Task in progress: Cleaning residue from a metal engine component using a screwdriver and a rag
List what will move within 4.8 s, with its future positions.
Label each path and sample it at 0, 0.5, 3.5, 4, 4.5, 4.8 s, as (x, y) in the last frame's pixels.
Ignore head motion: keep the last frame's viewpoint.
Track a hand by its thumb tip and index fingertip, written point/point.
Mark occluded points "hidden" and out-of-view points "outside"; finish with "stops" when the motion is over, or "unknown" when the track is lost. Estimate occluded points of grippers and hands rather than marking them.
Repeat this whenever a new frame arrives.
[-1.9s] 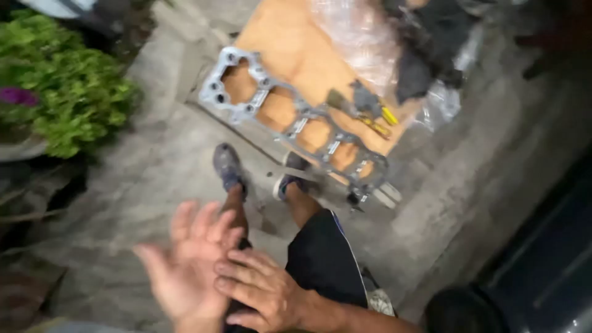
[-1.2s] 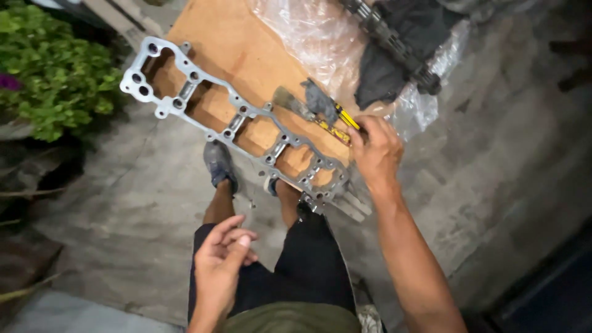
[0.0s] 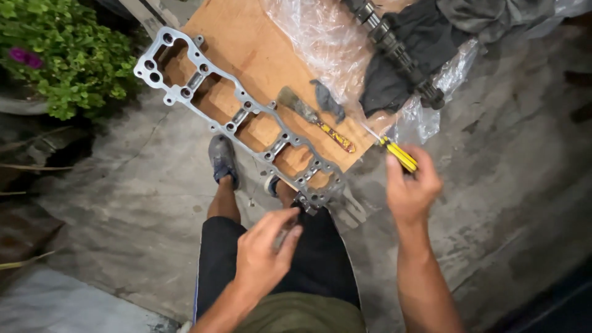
yellow-handled screwdriver: (391, 148) (347, 245) hidden (249, 284) (241, 237) (243, 230)
large grey rag: hidden hidden outside (182, 270) (158, 227) (173, 193)
left hand: (298, 228)/(297, 212) (289, 234)/(281, 242) outside/(275, 325) (160, 293)/(167, 254) (177, 258)/(175, 247) (169, 220)/(167, 230)
right hand: (394, 156)/(404, 148) (347, 253)/(343, 235) unknown

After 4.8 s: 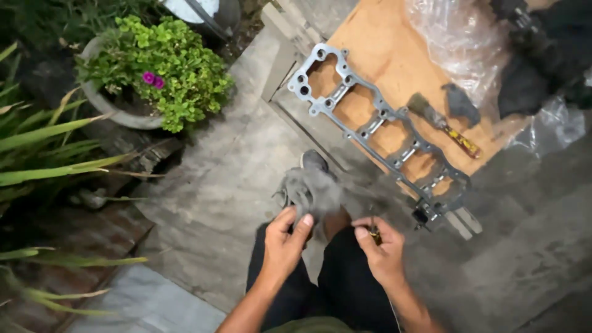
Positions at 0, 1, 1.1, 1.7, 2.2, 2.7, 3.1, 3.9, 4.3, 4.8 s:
yellow-handled screwdriver: (374, 230) (292, 169) (290, 166) (302, 185) (312, 199) (328, 209) (339, 216) (367, 189) (345, 141) (327, 111)
large grey rag: (310, 192) (278, 159) (277, 157) (286, 147) (281, 152) (285, 172) (296, 207) (284, 164) (284, 106) (292, 98)
left hand: (309, 217)/(305, 227) (260, 175)/(268, 167) (263, 180)/(271, 168) (268, 166)/(283, 155) (294, 202)/(278, 199) (295, 216)/(277, 218) (296, 248)/(277, 245) (284, 187)/(295, 169) (288, 121)/(286, 111) (295, 114)/(293, 105)
right hand: (359, 228)/(354, 224) (291, 172)/(294, 158) (290, 170)/(291, 155) (303, 184)/(301, 170) (313, 208)/(309, 193) (333, 217)/(338, 219) (323, 204)/(325, 193) (330, 178)/(340, 170) (343, 148)/(354, 122) (321, 113)/(319, 99)

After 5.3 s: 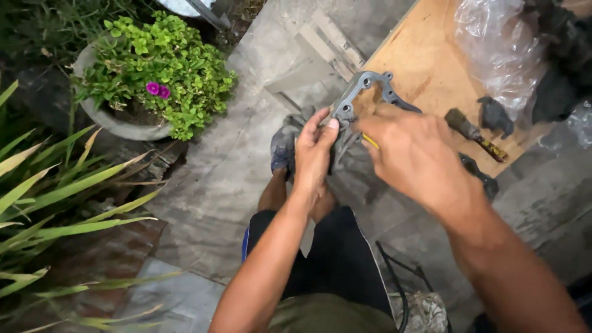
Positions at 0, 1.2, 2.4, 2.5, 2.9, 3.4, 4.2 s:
yellow-handled screwdriver: (368, 139) (368, 136) (366, 133) (361, 127) (382, 124) (394, 140) (393, 150)
large grey rag: (340, 143) (339, 144) (340, 142) (341, 145) (344, 142) (348, 142) (302, 109)
metal ladder-frame engine component: (402, 109) (403, 115) (419, 142) (420, 135) (407, 123) (411, 123) (418, 134)
left hand: (335, 123)/(326, 109) (333, 111)/(331, 105) (339, 122)/(333, 112) (340, 120)/(333, 110) (342, 117)/(335, 106) (340, 119)/(335, 110) (353, 129)/(332, 109)
right hand: (366, 142)/(366, 142) (369, 142)/(368, 135) (361, 139)/(369, 137) (367, 137)/(377, 142) (382, 132)/(382, 129) (385, 147)/(390, 138) (384, 153)/(386, 144)

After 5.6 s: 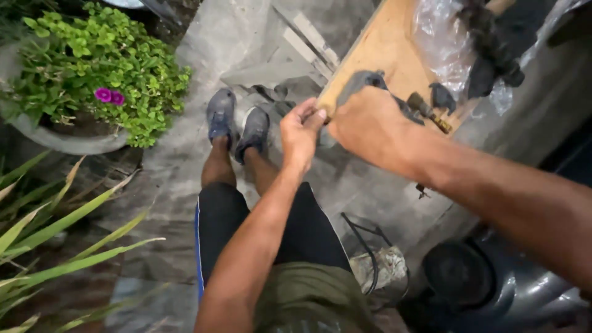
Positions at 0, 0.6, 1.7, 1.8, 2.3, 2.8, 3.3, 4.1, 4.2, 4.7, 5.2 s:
yellow-handled screwdriver: hidden hidden hidden (348, 113) (348, 112) (347, 111) (347, 110) (345, 108) (345, 109) (347, 110) (385, 132)
large grey rag: (291, 94) (276, 100) (268, 100) (269, 96) (276, 98) (284, 97) (283, 95) (285, 96) (279, 98) (281, 96) (284, 95)
metal ladder-frame engine component: (393, 100) (379, 100) (369, 94) (370, 94) (376, 98) (378, 100) (376, 96) (379, 94) (376, 96) (371, 90) (388, 108)
left hand: (325, 112)/(313, 99) (336, 122)/(317, 88) (335, 113)/(321, 87) (336, 112)/(322, 87) (334, 115)/(323, 89) (338, 113)/(325, 88) (335, 113)/(322, 88) (336, 113)/(323, 87) (336, 114)/(324, 89) (337, 112)/(324, 87) (334, 120)/(310, 108)
right hand: (355, 126)/(355, 135) (362, 126)/(360, 117) (356, 121)/(360, 129) (351, 118)/(346, 115) (348, 121)/(351, 138) (351, 114)/(348, 116) (350, 111)/(344, 107) (348, 110)/(344, 107) (350, 111)/(344, 116) (351, 111)/(346, 108) (394, 139)/(390, 126)

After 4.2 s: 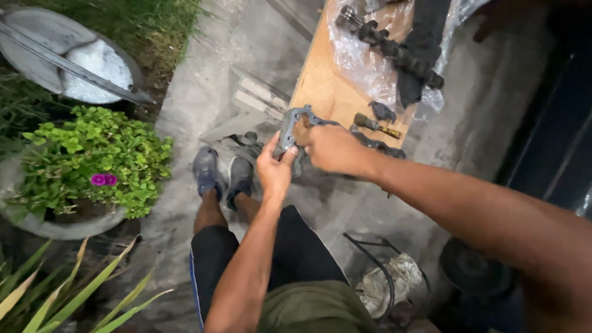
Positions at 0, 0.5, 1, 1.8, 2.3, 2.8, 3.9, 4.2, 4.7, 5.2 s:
yellow-handled screwdriver: (302, 144) (304, 144) (332, 155) (341, 117) (344, 116) (347, 120) (351, 117) (355, 121) (311, 183) (326, 185)
large grey rag: (248, 148) (249, 146) (250, 145) (282, 143) (285, 164) (278, 190) (289, 174) (280, 176) (278, 173) (281, 183)
metal ladder-frame engine component: (328, 126) (324, 122) (338, 134) (350, 148) (352, 149) (353, 148) (354, 149) (355, 149) (348, 145) (348, 145)
left hand: (298, 148)/(283, 131) (298, 147)/(281, 130) (296, 155)/(274, 150) (298, 155)/(294, 151) (294, 184)/(289, 180) (287, 200)/(278, 193) (289, 181)/(286, 170) (278, 182)/(272, 173) (283, 190)/(271, 180) (261, 179)/(257, 177)
right hand: (305, 145)/(302, 149) (307, 145)/(303, 142) (339, 159)/(334, 150) (334, 118)/(337, 109) (339, 116)/(337, 109) (341, 117)/(339, 111) (349, 115)/(344, 109) (353, 117)/(348, 111) (294, 183)/(299, 175) (316, 183)/(317, 183)

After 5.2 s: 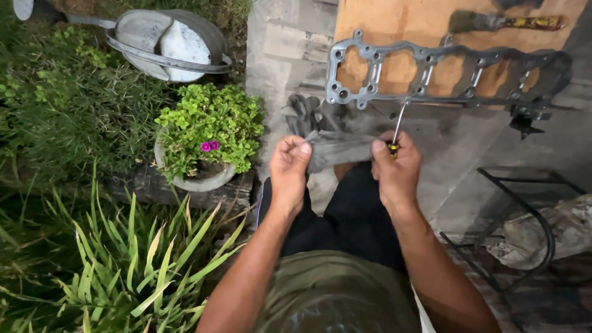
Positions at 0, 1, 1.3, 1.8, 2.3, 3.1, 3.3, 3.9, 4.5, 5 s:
yellow-handled screwdriver: (394, 142) (370, 176) (370, 184) (400, 132) (401, 115) hidden hidden hidden hidden (344, 103)
large grey rag: (331, 146) (335, 172) (336, 173) (340, 143) (338, 109) (351, 103) (353, 113) (348, 111) (330, 104) (348, 113)
metal ladder-frame engine component: (444, 76) (444, 76) (444, 76) (444, 76) (444, 76) (444, 76) (444, 76) (444, 76) (444, 76) (435, 60)
left hand: (306, 145)/(301, 143) (343, 197)/(346, 192) (338, 194)/(340, 192) (353, 152)/(347, 139) (338, 115)/(340, 116) (347, 106)/(351, 111) (347, 105)/(351, 111) (340, 101)/(346, 113) (346, 105)/(352, 108) (330, 97)/(327, 92)
right hand: (378, 141)/(381, 139) (349, 194)/(350, 162) (351, 202)/(355, 187) (367, 133)/(381, 127) (393, 123)/(392, 94) (357, 117)/(367, 116) (355, 112)/(362, 114) (365, 122)/(353, 107) (367, 121)/(364, 117) (350, 110)/(353, 108)

